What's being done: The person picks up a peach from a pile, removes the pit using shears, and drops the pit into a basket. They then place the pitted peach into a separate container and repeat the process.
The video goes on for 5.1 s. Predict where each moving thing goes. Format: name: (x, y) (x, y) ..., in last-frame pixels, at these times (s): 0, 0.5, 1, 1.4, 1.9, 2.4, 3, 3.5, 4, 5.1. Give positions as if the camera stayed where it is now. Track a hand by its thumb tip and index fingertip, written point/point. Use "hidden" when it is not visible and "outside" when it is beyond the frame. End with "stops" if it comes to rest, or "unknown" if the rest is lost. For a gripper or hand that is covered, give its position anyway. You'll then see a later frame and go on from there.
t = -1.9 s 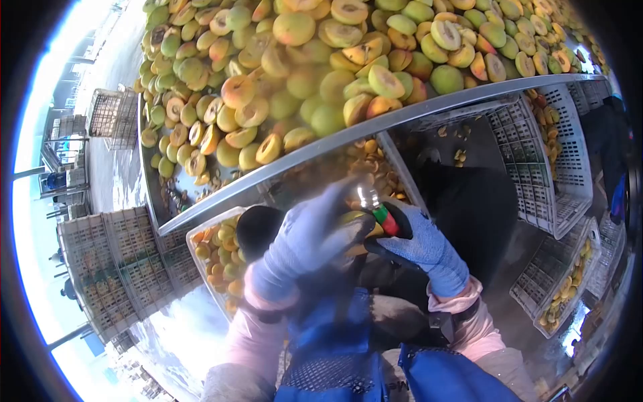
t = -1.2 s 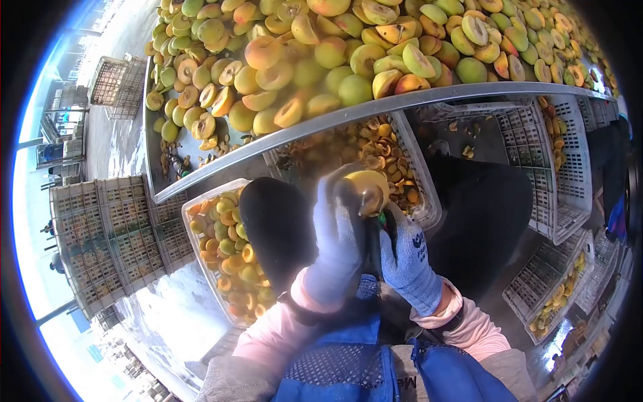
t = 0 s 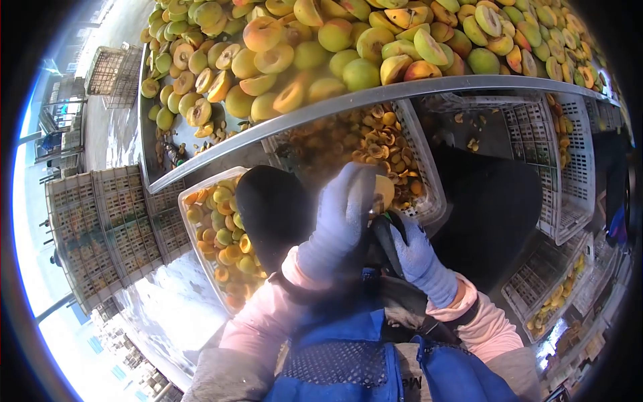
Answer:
red and green pitting shears: (383, 216) (381, 213) (379, 218) (376, 213) (378, 215) (382, 236) (402, 223) (375, 211) (368, 212) (373, 226)
yellow-green peach half: (378, 192) (370, 188) (369, 193) (366, 188) (364, 189) (383, 195) (357, 193) (219, 275) stops
left hand: (372, 184)/(374, 170) (361, 181)/(362, 164) (367, 189)/(366, 173) (350, 182)/(350, 163) (363, 183)/(359, 167) (375, 195)/(378, 178) (359, 196)/(351, 177) (236, 284)/(225, 280) (260, 302)/(249, 294) (253, 286)/(234, 284)
right hand: (382, 236)/(383, 214) (376, 230)/(377, 210) (373, 238)/(372, 213) (374, 225)/(374, 204) (372, 234)/(371, 209) (384, 219)/(364, 239) (416, 206)/(404, 243) (381, 200)/(365, 216) (373, 200)/(360, 214) (370, 208)/(369, 222)

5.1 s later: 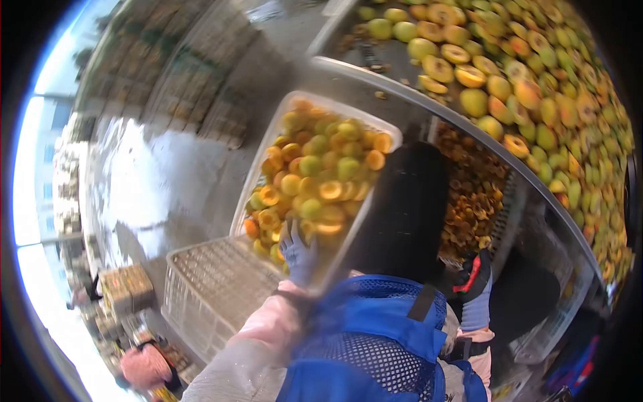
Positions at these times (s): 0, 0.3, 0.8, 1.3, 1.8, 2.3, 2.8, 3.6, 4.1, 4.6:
red and green pitting shears: (476, 263) (465, 261) (453, 273) (474, 268) (468, 277) (465, 279) (456, 278) (477, 268) (482, 244) (553, 312)
white crate of pitted peach halves: (314, 186) (314, 186) (303, 194) (302, 181) (306, 171) (310, 174) (310, 174) (332, 174) stops
left hand: (313, 236)/(294, 220) (278, 299)/(262, 289) (265, 255)/(270, 253) (257, 246)/(268, 238) (258, 238)/(265, 241) (259, 233)/(266, 238) (254, 233)/(257, 238) (339, 217)/(327, 191) (565, 131)/(577, 107) (561, 115)/(574, 104)
right hand: (485, 250)/(476, 259) (468, 250)/(459, 243) (463, 253)/(448, 246) (482, 248)/(468, 257) (473, 256)/(465, 264) (471, 261)/(461, 266) (459, 255)/(451, 264) (480, 257)/(474, 258) (479, 249)/(473, 246) (556, 314)/(546, 308)

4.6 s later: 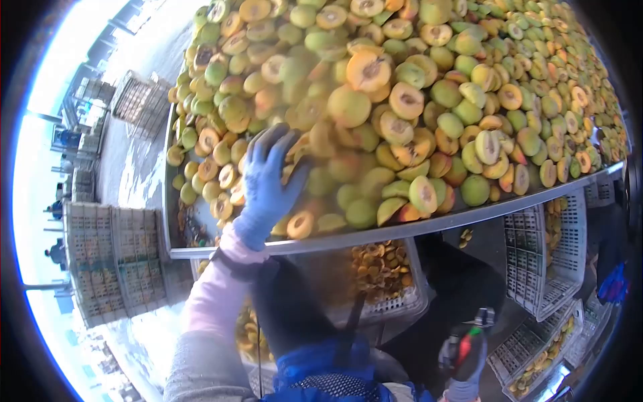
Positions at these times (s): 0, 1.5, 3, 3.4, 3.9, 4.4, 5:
red and green pitting shears: (473, 333) (410, 315) (337, 319) (325, 327) (336, 330) (328, 339) (341, 316)
large yellow peach half: hidden hidden (305, 301) (307, 314) (317, 316) (322, 318) (213, 348)
left hand: (299, 161)/(297, 134) (323, 124)/(317, 97) (320, 323)/(302, 296) (306, 320)/(306, 304) (316, 321)/(313, 308) (316, 317)/(324, 309) (212, 349)/(208, 348)
right hand: (478, 335)/(459, 333) (404, 325)/(417, 309) (332, 327)/(333, 321) (324, 337)/(327, 325) (337, 334)/(332, 337) (336, 328)/(328, 353) (349, 306)/(333, 320)

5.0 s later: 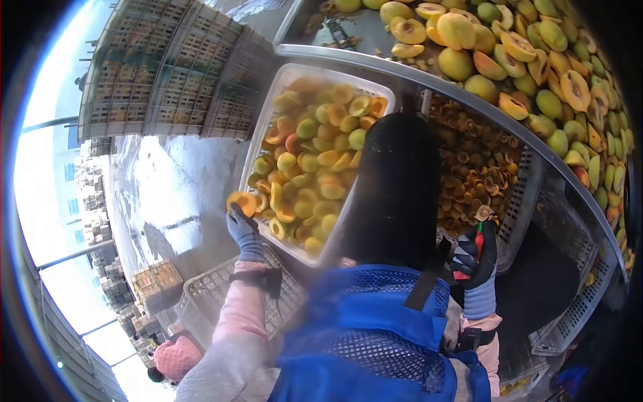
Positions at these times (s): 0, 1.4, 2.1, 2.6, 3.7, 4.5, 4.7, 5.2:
red and green pitting shears: (479, 231) (481, 234) (559, 196) (556, 180) (525, 229) (507, 247) (512, 251) (533, 258)
yellow-orange peach half: hidden hidden (551, 140) (544, 165) (530, 200) (522, 225) (514, 228) (491, 233)
left hand: (242, 205)/(234, 202) (270, 198)/(257, 197) (546, 161)/(557, 88) (537, 155)/(535, 136) (536, 198)/(534, 173) (529, 212)/(527, 204) (521, 216)/(518, 209) (496, 219)/(490, 214)
right hand: (489, 225)/(474, 231) (490, 227)/(467, 232) (542, 211)/(550, 183) (540, 186)/(545, 163) (522, 230)/(511, 222) (499, 256)/(508, 243) (510, 258)/(511, 248) (538, 251)/(532, 272)

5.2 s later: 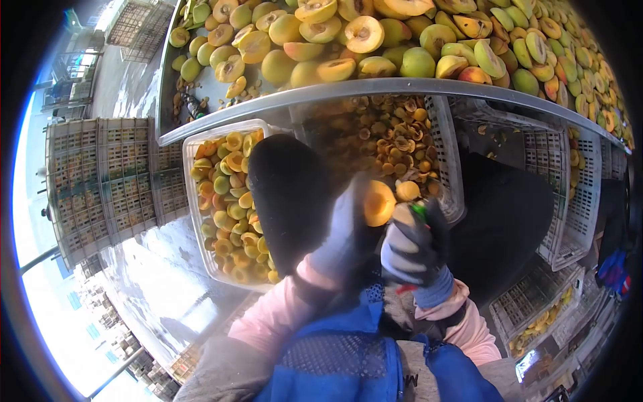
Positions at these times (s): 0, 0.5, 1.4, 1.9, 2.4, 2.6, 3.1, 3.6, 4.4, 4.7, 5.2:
red and green pitting shears: (418, 211) (384, 192) (417, 169) (402, 198) (401, 204) (399, 205) (390, 206) (401, 215) (393, 185) (420, 168) (421, 174)
orange peach half: (364, 34) (364, 34) (384, 161) (385, 175) (388, 178) (388, 180) (387, 183) (384, 186) hidden hidden hidden
orange-fleshed peach half: (336, 69) (336, 69) (336, 69) (336, 69) (336, 69) (336, 69) (336, 69) (336, 69) (337, 62) (366, 99) (392, 167)
left hand: (367, 189)/(371, 184) (273, 98)/(242, 83) (386, 151)/(379, 126) (387, 178)/(377, 159) (378, 178)/(376, 164) (374, 188)/(376, 162) (381, 177)/(377, 172) (390, 197)/(380, 167) (343, 68)/(323, 51) (374, 115)/(374, 70) (399, 160)/(396, 144)
right hand: (429, 197)/(419, 229) (387, 198)/(371, 194) (399, 182)/(405, 156) (398, 206)/(406, 194) (396, 211)/(402, 191) (395, 213)/(397, 195) (391, 217)/(393, 202) (413, 196)/(412, 230) (399, 185)/(379, 187) (427, 168)/(403, 166) (412, 186)/(414, 157)

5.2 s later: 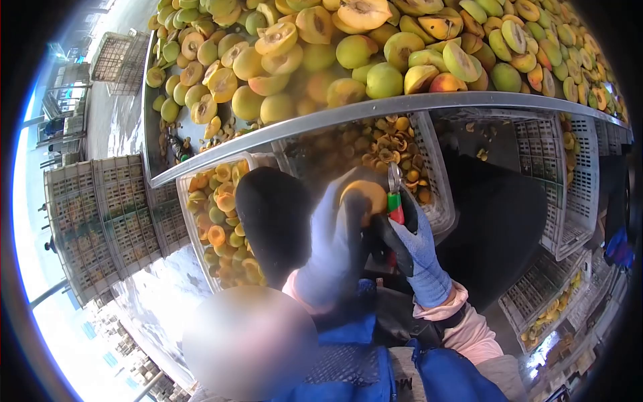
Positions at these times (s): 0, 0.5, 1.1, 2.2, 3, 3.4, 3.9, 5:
red and green pitting shears: (394, 202) (388, 223) (384, 223) (385, 233) (389, 200) (400, 194) (373, 224) (372, 231)
red-blushed peach half: (268, 84) (268, 84) (268, 84) (268, 84) (277, 80) (366, 201) (353, 199) (361, 203)
left hand: (364, 197)/(363, 177) (361, 229)/(351, 184) (371, 209)/(358, 188) (367, 213)/(363, 185) (291, 87)/(262, 66) (374, 224)/(355, 165) (344, 201)/(345, 186) (363, 192)/(371, 186)
right hand: (384, 216)/(387, 183) (386, 234)/(396, 200) (381, 236)/(388, 210) (391, 220)/(378, 244) (391, 200)/(374, 204) (380, 206)/(380, 195) (372, 240)/(377, 220) (371, 239)/(362, 236)

